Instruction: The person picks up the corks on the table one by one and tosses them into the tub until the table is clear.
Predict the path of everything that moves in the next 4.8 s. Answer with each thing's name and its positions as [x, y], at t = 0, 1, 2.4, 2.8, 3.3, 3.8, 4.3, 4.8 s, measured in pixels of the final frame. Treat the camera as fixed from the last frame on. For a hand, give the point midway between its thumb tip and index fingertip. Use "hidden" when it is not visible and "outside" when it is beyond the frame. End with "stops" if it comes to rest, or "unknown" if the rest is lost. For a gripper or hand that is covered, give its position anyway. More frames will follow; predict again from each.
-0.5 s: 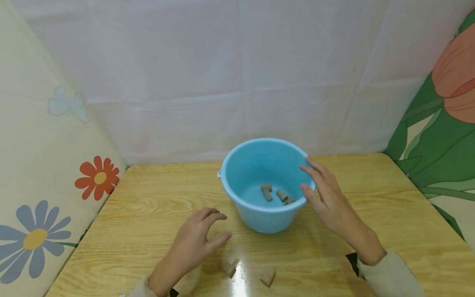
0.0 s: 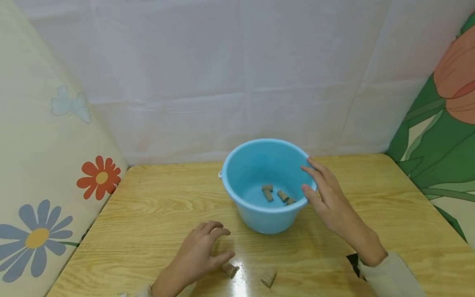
tan L-shaped cork: [231, 269] [229, 268] [222, 218] [220, 204] [228, 188] [237, 180] [236, 186] hidden
left hand: [233, 247] [225, 268] [215, 223] [215, 208] [223, 194] [232, 187] stops

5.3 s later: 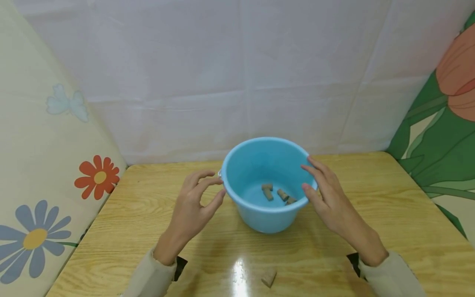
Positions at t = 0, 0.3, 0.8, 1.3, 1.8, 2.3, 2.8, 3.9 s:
tan L-shaped cork: [269, 276] [269, 276] [269, 276] [269, 276] [269, 276] [269, 276] [269, 276] [263, 266]
left hand: [225, 190] [222, 195] [226, 211] [234, 226] [246, 241] [261, 254] [273, 274] [267, 271]

